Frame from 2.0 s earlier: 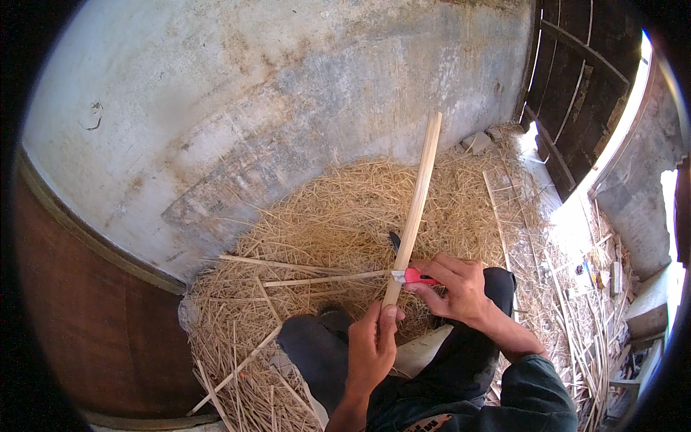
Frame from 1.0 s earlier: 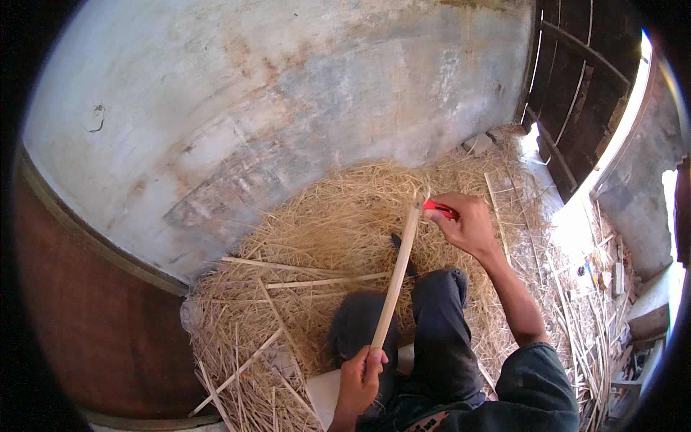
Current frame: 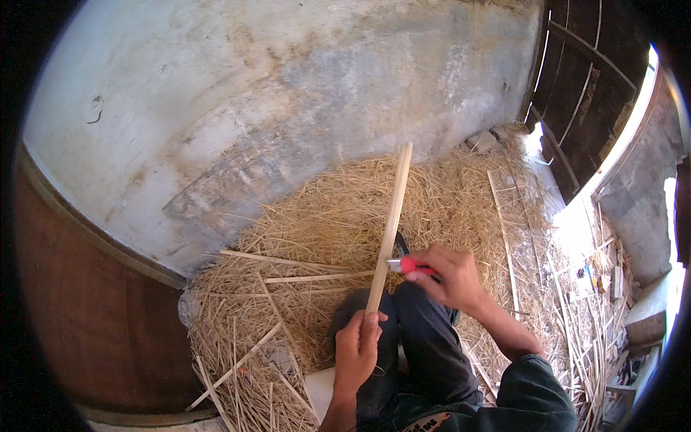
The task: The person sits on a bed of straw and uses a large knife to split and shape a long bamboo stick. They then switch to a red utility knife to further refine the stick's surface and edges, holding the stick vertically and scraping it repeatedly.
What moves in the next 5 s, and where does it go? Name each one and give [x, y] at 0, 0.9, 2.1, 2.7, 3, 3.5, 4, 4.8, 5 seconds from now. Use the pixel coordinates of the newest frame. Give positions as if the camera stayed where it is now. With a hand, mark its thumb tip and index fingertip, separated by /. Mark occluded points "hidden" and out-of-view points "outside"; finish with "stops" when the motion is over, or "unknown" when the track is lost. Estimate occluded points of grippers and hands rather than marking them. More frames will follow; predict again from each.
long bamboo strip: [390, 233] [401, 254] [395, 243] [392, 232] [400, 269] [389, 261] [418, 244] [391, 192] [392, 191]
red utility knife: [411, 266] [427, 228] [409, 267] [402, 293] [435, 213] [438, 216] [457, 188] [392, 314] [390, 312]
left hand: [373, 314]/[382, 321] [383, 334]/[386, 341] [378, 327]/[387, 343] [378, 324]/[387, 340] [382, 349]/[388, 365] [372, 337]/[378, 351] [383, 333]/[380, 339] [403, 311]/[382, 311] [402, 308]/[383, 310]
right hand: [412, 272]/[413, 256] [420, 240]/[424, 226] [404, 281]/[407, 265] [402, 297]/[403, 280] [433, 218]/[436, 206] [424, 223]/[422, 222] [446, 197]/[438, 195] [398, 321]/[394, 302] [396, 319]/[393, 300]

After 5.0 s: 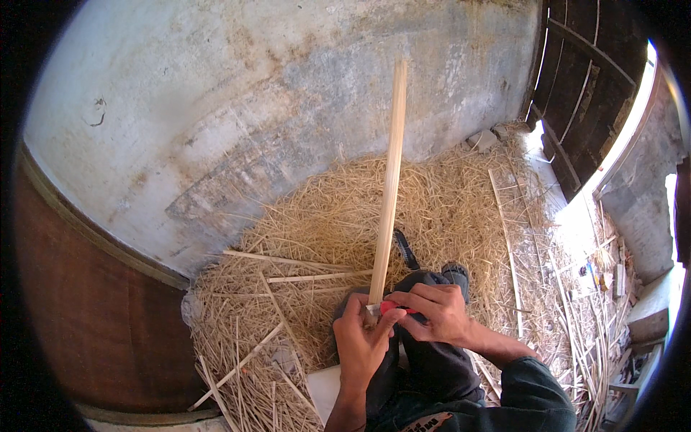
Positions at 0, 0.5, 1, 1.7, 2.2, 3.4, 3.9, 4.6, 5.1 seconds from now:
long bamboo strip: [391, 189] [393, 188] [402, 202] [398, 234] [392, 205] [416, 247] [394, 249] [405, 200] [404, 204]
red utility knife: [390, 309] [391, 305] [406, 281] [458, 200] [438, 254] [453, 198] [448, 215] [404, 292] [403, 289]
left hand: [401, 305]/[383, 307] [398, 304]/[385, 310] [393, 311]/[386, 325] [383, 332]/[385, 343] [395, 314]/[374, 310] [389, 342]/[384, 351] [376, 340]/[377, 352] [395, 308]/[388, 314] [389, 305]/[383, 316]
right hand: [396, 316]/[392, 297] [402, 310]/[396, 293] [404, 293]/[405, 276] [457, 206]/[457, 201] [430, 262]/[431, 250] [452, 200]/[454, 193] [451, 213]/[454, 212] [404, 304]/[404, 284] [400, 301]/[402, 283]

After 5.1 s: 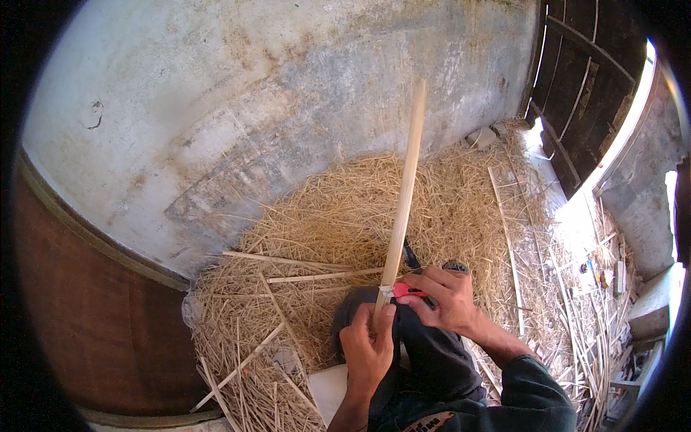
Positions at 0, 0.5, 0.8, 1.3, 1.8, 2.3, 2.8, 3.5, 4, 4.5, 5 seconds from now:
long bamboo strip: [404, 203] [422, 234] [404, 260] [414, 232] [410, 210] [406, 201] [414, 226] [396, 248] [404, 208] [416, 198] [419, 233]
red utility knife: [404, 289] [451, 217] [469, 187] [438, 235] [423, 239] [405, 291] [432, 241] [460, 231] [424, 257] [405, 288] [442, 218]
left hand: [390, 306]/[384, 317] [396, 331]/[390, 343] [380, 351]/[376, 361] [388, 326]/[387, 328] [394, 307]/[394, 303] [397, 298]/[392, 298] [393, 318]/[391, 324] [379, 336]/[381, 328] [384, 312]/[394, 309] [389, 306]/[391, 299] [392, 328]/[395, 319]
right hand: [401, 301]/[403, 284] [446, 224]/[450, 215] [462, 194]/[469, 188] [417, 243]/[413, 234] [420, 249]/[418, 240] [405, 300]/[405, 281] [428, 247]/[429, 234] [459, 233]/[468, 222] [423, 267]/[425, 250] [404, 299]/[405, 279] [441, 223]/[444, 208]

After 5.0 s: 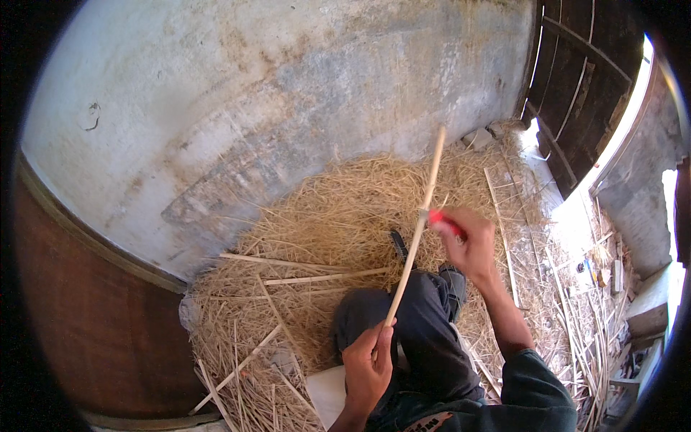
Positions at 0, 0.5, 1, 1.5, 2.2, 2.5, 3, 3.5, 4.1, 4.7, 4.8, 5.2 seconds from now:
long bamboo strip: [417, 234] [393, 251] [424, 232] [414, 207] [408, 200] [409, 200] [410, 224] [400, 200] [398, 203] [415, 238] [417, 245] [398, 253]
red utility knife: [439, 219] [453, 210] [457, 207] [409, 292] [402, 298] [404, 294] [436, 252] [398, 308] [394, 306] [431, 242] [443, 220] [458, 184]
left hand: [390, 329]/[393, 320] [370, 339]/[370, 327] [388, 321]/[380, 315] [400, 312]/[387, 319] [394, 306]/[386, 313] [395, 307]/[383, 322] [384, 327]/[381, 343] [389, 314]/[396, 320] [385, 317]/[383, 328] [387, 343]/[384, 358] [387, 351]/[382, 366] [368, 352]/[371, 370]
right hand: [439, 224]/[442, 209] [448, 215]/[454, 204] [437, 210]/[425, 205] [407, 300]/[408, 280] [401, 306]/[401, 288] [403, 302]/[404, 286] [428, 263]/[432, 249] [399, 318]/[400, 298] [396, 315]/[398, 295] [426, 249]/[431, 234] [440, 223]/[445, 211] [449, 189]/[452, 180]

